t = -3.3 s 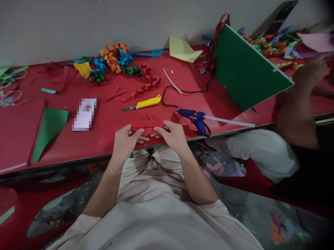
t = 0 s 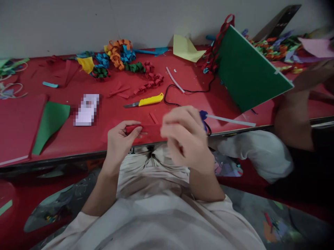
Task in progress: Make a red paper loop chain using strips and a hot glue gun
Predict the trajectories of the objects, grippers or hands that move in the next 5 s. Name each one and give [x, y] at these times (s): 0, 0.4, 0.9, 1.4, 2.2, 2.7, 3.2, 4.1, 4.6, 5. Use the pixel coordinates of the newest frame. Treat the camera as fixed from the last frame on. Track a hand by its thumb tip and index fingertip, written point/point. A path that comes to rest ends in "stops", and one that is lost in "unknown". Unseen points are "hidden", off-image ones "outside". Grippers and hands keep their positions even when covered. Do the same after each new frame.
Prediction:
folded red paper strip: [142, 129] [145, 132] [149, 133] [147, 131] [141, 107] [131, 96] [133, 95] [134, 96] [135, 100] [135, 102]
left hand: [142, 128]/[139, 124] [144, 129]/[144, 129] [146, 130]/[145, 129] [144, 127]/[143, 125] [140, 106]/[138, 104] [130, 92]/[128, 91] [128, 91]/[129, 93] [131, 95]/[131, 93] [134, 97]/[134, 97] [134, 99]/[134, 99]
right hand: [160, 135]/[152, 130] [151, 129]/[150, 130] [156, 130]/[151, 129] [151, 135]/[149, 124] [146, 109]/[141, 104] [135, 99]/[133, 91] [139, 92]/[137, 95] [140, 95]/[136, 93] [138, 97]/[136, 98] [138, 99]/[135, 100]

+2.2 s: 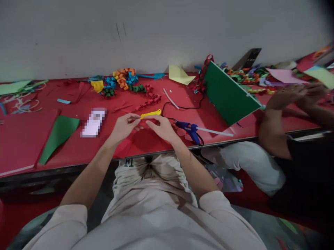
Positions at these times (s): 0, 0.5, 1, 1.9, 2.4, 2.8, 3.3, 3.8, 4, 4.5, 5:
folded red paper strip: [142, 121] [134, 111] [136, 110] [136, 111] [137, 115] [137, 116] [137, 114] stops
left hand: [142, 120]/[140, 118] [133, 108]/[132, 107] [132, 108]/[132, 109] [134, 111]/[134, 109] [137, 112]/[136, 112] [137, 114]/[136, 114] [132, 109]/[134, 109] [137, 116]/[136, 112] [137, 115]/[136, 114] [135, 113]/[133, 108] [135, 111]/[133, 111]
right hand: [146, 122]/[143, 118] [137, 114]/[136, 107] [141, 108]/[139, 111] [141, 111]/[138, 109] [140, 112]/[138, 113] [139, 114]/[137, 115] [142, 111]/[139, 112] [142, 110]/[139, 112] [140, 112]/[139, 112] stops

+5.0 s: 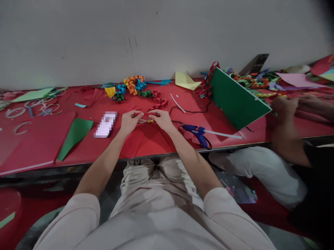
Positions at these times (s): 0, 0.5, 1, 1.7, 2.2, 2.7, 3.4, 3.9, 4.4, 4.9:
folded red paper strip: [146, 115] [145, 116] [146, 116] [146, 116] [146, 131] [151, 154] [134, 133] [135, 139] [155, 149] [155, 147]
folded red paper strip: hidden hidden hidden hidden hidden [161, 135] [161, 135] [152, 130] stops
left hand: [145, 113]/[143, 114] [144, 113]/[143, 114] [145, 115]/[144, 115] [145, 116]/[143, 113] [144, 129]/[146, 129] [145, 151]/[145, 151] [127, 139]/[128, 137] [129, 147]/[129, 142] [148, 155]/[153, 151] [145, 148]/[150, 145]
right hand: [148, 116]/[147, 113] [148, 116]/[147, 115] [147, 117]/[146, 118] [147, 116]/[145, 113] [149, 131]/[147, 131] [158, 152]/[154, 152] [164, 141]/[164, 138] [161, 131]/[157, 128] [160, 147]/[156, 147] [162, 145]/[162, 146]

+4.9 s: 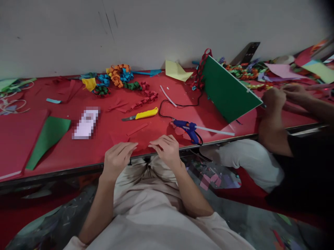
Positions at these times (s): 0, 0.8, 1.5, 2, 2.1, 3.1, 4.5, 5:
folded red paper strip: [143, 147] [146, 138] [148, 133] [146, 134] [146, 134] [146, 134] [148, 136] [146, 143]
blue hot glue gun: [187, 128] [186, 127] [176, 139] [160, 139] [159, 139] [171, 132] [184, 127] [184, 129]
left hand: [132, 149]/[138, 145] [138, 143]/[141, 137] [142, 138]/[146, 135] [141, 139]/[144, 135] [140, 138]/[144, 135] [140, 139]/[143, 135] [137, 139]/[141, 137] [138, 144]/[140, 142]
right hand: [151, 144]/[151, 146] [184, 132]/[187, 130] [175, 145]/[176, 143] [159, 145]/[163, 143] [158, 145]/[162, 143] [169, 137]/[177, 138] [187, 136]/[190, 134] [154, 147]/[153, 138]

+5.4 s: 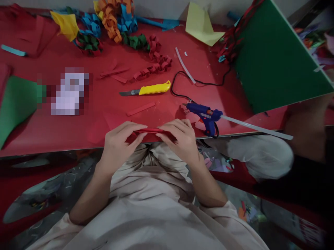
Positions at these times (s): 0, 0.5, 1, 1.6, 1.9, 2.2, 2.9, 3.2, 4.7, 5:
left hand: [145, 133]/[147, 129] [141, 132]/[146, 130] [139, 144]/[148, 135] [142, 132]/[143, 131] [143, 133]/[143, 131] [137, 132]/[142, 128] [145, 127]/[140, 120] [146, 122]/[142, 120] [145, 126]/[145, 121] [149, 133]/[149, 130]
right hand: [158, 134]/[158, 130] [158, 131]/[154, 129] [164, 137]/[158, 127] [156, 130]/[157, 128] [151, 133]/[150, 135] [155, 130]/[151, 132] [158, 131]/[153, 126] [159, 127]/[155, 128] [159, 128]/[155, 126] [155, 133]/[151, 131]

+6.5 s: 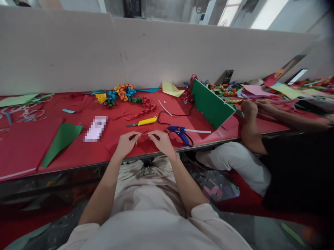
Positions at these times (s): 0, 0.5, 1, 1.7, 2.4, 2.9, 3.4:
left hand: [140, 136]/[142, 136] [142, 140]/[143, 140] [136, 137]/[138, 138] [132, 130]/[134, 127] [137, 135]/[139, 135] [133, 136]/[137, 134] [124, 111]/[121, 107]
right hand: [150, 136]/[147, 136] [146, 141]/[144, 142] [149, 139]/[146, 139] [157, 132]/[152, 129] [155, 134]/[151, 133] [152, 135]/[149, 134] [152, 134]/[148, 134]

